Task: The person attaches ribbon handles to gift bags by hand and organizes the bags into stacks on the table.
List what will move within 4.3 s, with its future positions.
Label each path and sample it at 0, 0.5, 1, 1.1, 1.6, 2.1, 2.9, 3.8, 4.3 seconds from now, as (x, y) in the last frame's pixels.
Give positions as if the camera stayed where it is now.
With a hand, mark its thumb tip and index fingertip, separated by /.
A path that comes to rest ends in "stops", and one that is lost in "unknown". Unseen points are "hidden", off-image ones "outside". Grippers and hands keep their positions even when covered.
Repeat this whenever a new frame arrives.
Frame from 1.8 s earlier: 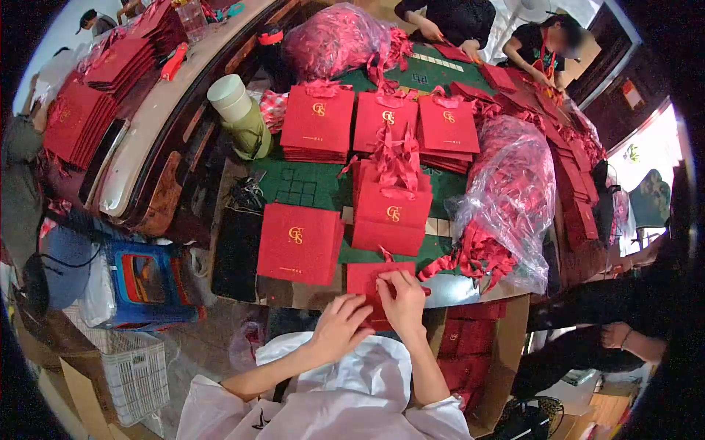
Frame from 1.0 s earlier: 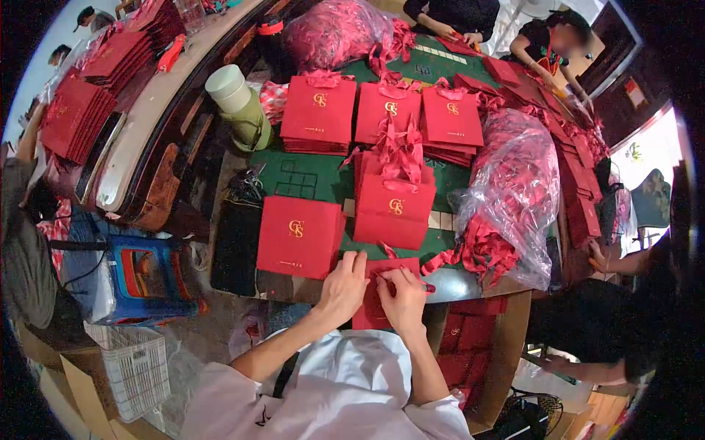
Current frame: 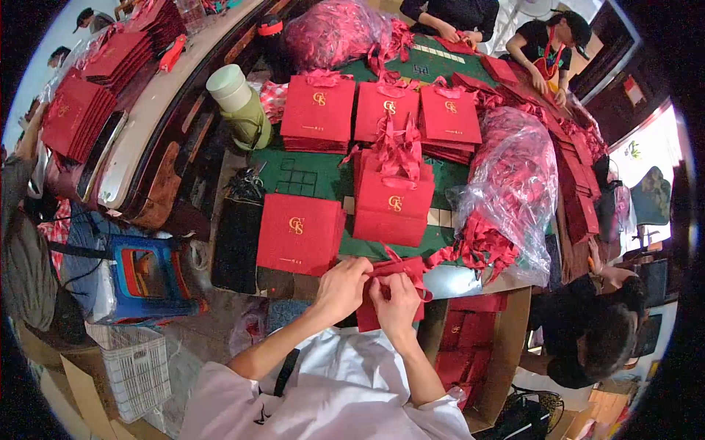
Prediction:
red paper gift bag with gold logo: (383, 293) (381, 299) (381, 299) (380, 300) (381, 303) (384, 304) (382, 307) (382, 302) (392, 294)
red satin ribbon handle: (394, 269) (396, 268) (381, 298) (383, 297) (388, 307) (388, 304) (381, 307) (388, 295) (410, 265)
left hand: (365, 277)/(366, 270) (374, 282)/(370, 274) (371, 286)/(368, 283) (370, 286)/(369, 283) (372, 295)/(381, 290) (377, 294)/(382, 291) (376, 291)/(375, 287) (386, 270)/(382, 265) (379, 280)/(380, 242)
right hand: (376, 282)/(384, 283) (380, 286)/(386, 281) (394, 265)/(400, 264) (390, 273)/(395, 271) (384, 282)/(382, 278) (387, 285)/(385, 283) (385, 270)/(383, 269) (394, 263)/(389, 257) (419, 255)/(414, 257)

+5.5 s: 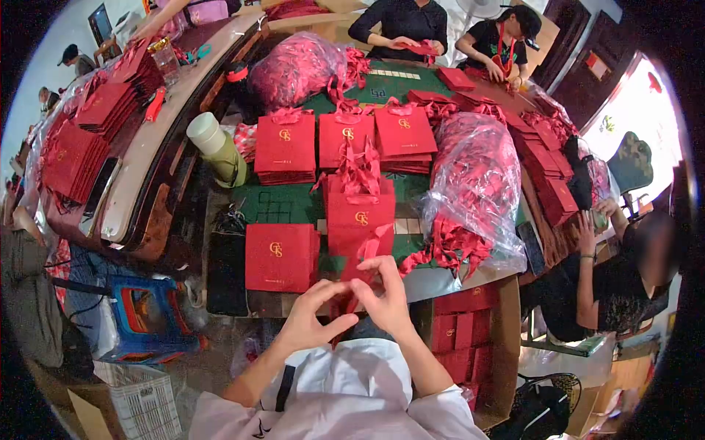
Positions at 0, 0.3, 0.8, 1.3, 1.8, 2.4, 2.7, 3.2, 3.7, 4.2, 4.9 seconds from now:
red paper gift bag with gold logo: (348, 295) (350, 302) (352, 297) (354, 297) (354, 297) (357, 296) stops
red satin ribbon handle: (371, 244) (357, 241) (356, 238) (357, 240) (357, 240) (359, 239) (359, 239) (362, 243) (362, 247) (368, 248) (360, 266)
red satin ribbon handle: (414, 260) (414, 260) (409, 259) (361, 285) (358, 282) (369, 293) (370, 291) (372, 289) (366, 288) (370, 302) (372, 283)
left hand: (353, 318)/(350, 290) (365, 323)/(365, 311) (375, 308)/(374, 301) (356, 281)/(363, 282) (354, 284)/(357, 285) (355, 285)/(354, 269) (358, 285)/(359, 269) (357, 284)/(359, 272) (359, 285)/(362, 276) (358, 290)/(361, 283) (366, 297)/(364, 290)
right hand: (352, 282)/(361, 268) (376, 276)/(372, 272) (400, 267)/(411, 263) (366, 301)/(363, 295) (367, 289)/(367, 283) (376, 285)/(379, 283) (375, 286)/(379, 282) (372, 284)/(378, 283) (368, 285)/(374, 282) (374, 276)/(373, 273) (373, 260)/(373, 261)

